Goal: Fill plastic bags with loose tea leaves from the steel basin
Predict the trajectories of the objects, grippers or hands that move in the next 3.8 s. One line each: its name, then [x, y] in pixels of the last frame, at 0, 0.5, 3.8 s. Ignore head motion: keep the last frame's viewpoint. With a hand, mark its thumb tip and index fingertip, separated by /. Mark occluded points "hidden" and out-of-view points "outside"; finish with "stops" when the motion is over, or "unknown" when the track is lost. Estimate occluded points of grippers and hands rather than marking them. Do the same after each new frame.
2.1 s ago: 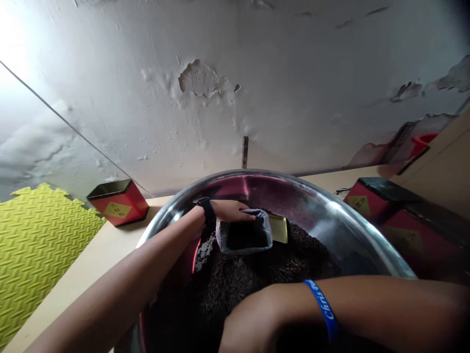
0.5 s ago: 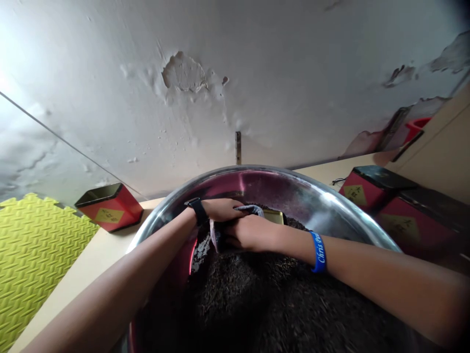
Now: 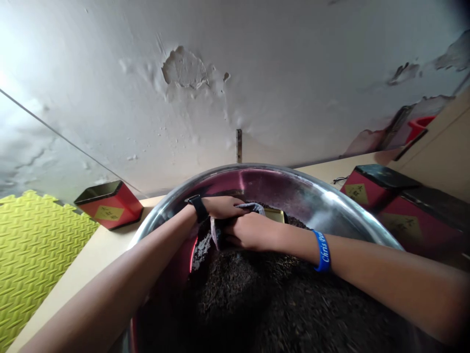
right hand: [230, 239]/[231, 238] [213, 324]/[217, 310] outside/[237, 352]

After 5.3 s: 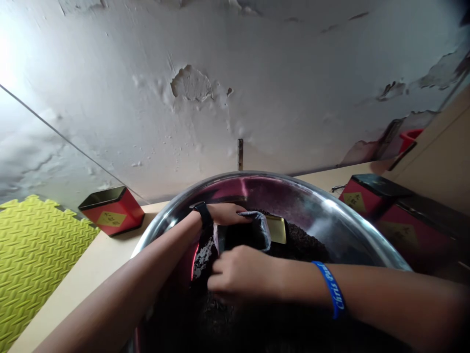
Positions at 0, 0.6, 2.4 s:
right hand: [219, 298]/[220, 290] [230, 336]/[227, 300] [231, 248]/[233, 243]

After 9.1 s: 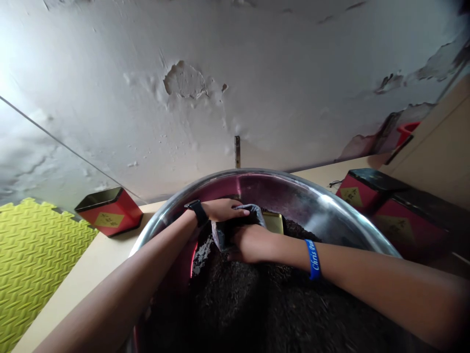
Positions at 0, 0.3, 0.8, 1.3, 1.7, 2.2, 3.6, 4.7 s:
right hand: [231, 258]/[236, 246] [231, 257]/[235, 244] [232, 256]/[234, 245] [232, 257]/[234, 246] [233, 254]/[234, 243] [223, 285]/[221, 287] [220, 279]/[215, 255] unknown

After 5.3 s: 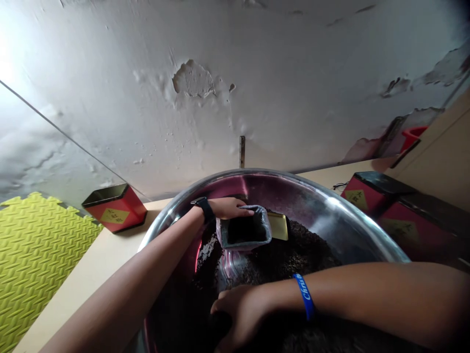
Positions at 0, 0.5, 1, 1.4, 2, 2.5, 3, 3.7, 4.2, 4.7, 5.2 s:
right hand: outside/[211, 320] outside/[215, 347] outside/[214, 341] outside/[222, 335] [215, 352]/[222, 330] outside/[208, 347] outside/[203, 319] outside/[216, 347] outside/[215, 347] outside/[228, 344] [217, 243]/[225, 242]

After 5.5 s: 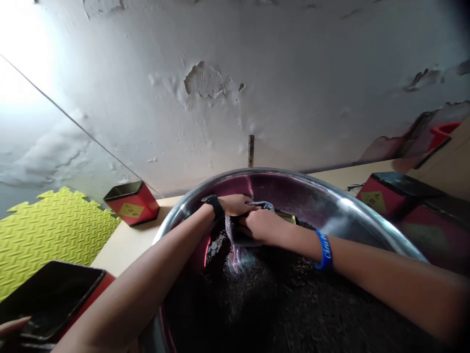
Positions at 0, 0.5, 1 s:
right hand: [239, 228]/[245, 226] [239, 316]/[237, 308] [239, 223]/[240, 223]

